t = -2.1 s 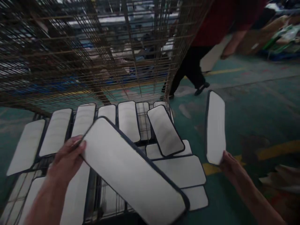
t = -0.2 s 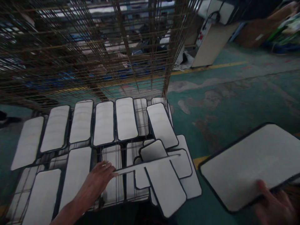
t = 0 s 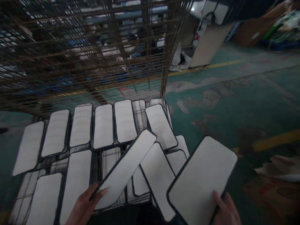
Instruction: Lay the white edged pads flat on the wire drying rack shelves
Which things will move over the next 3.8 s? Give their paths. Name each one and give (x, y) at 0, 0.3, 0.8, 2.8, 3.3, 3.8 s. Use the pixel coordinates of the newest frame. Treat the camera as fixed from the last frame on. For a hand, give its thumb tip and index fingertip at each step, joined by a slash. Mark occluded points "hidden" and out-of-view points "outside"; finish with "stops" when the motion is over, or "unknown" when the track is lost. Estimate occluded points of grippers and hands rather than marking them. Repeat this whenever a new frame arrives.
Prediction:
white pad with dark edging: (126, 170) (136, 166) (124, 165) hidden hidden hidden
white pad with dark edging: (202, 181) (178, 180) (173, 175) hidden hidden hidden
white pad with dark edging: (125, 121) (125, 121) (125, 121) (118, 123) (87, 129) (100, 132)
white pad with dark edging: (103, 126) (103, 126) (103, 126) (103, 126) (103, 126) (94, 140)
left hand: (106, 189)/(105, 184) (128, 180)/(127, 178) (113, 194)/(115, 187) (104, 200)/(101, 200) unknown
right hand: (220, 196)/(219, 187) (188, 188)/(190, 182) (174, 179)/(169, 172) (124, 141)/(116, 135) (107, 143)/(94, 140) (102, 151)/(87, 151)

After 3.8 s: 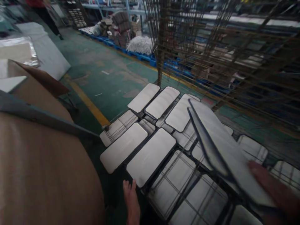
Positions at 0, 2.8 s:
white pad with dark edging: (180, 112) (182, 104)
white pad with dark edging: (151, 157) (171, 121)
white pad with dark edging: (124, 147) (158, 138)
left hand: (133, 180)/(125, 179) (152, 152)/(151, 140)
right hand: (197, 158)/(189, 145) (179, 122)/(173, 119)

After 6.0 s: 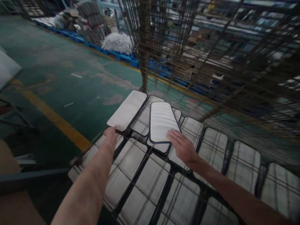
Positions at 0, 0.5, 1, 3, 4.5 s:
white pad with dark edging: (164, 122) outside hidden outside hidden

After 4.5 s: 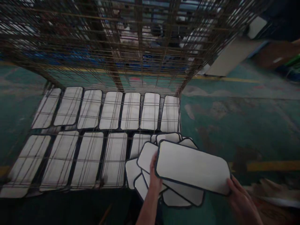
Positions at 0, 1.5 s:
white pad with dark edging: (192, 167) (174, 171)
right hand: (228, 179)/(226, 172) (186, 178)/(184, 171)

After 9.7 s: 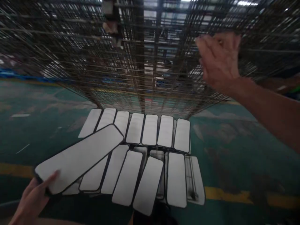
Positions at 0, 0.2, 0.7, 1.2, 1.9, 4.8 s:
white pad with dark edging: (80, 158) (131, 155) (182, 178) (175, 177) (176, 177) (201, 177)
white pad with dark edging: (127, 178) (127, 178) (127, 178) (127, 178) hidden (168, 178)
left hand: (68, 170)/(68, 164) (112, 161)/(111, 157) (162, 171)/(159, 168) (150, 170)/(143, 165) unknown
right hand: (213, 60)/(213, 70) (231, 71)/(223, 65) (223, 160)/(221, 149) (188, 184)/(182, 178) (185, 177)/(181, 172) (180, 157)/(177, 152)

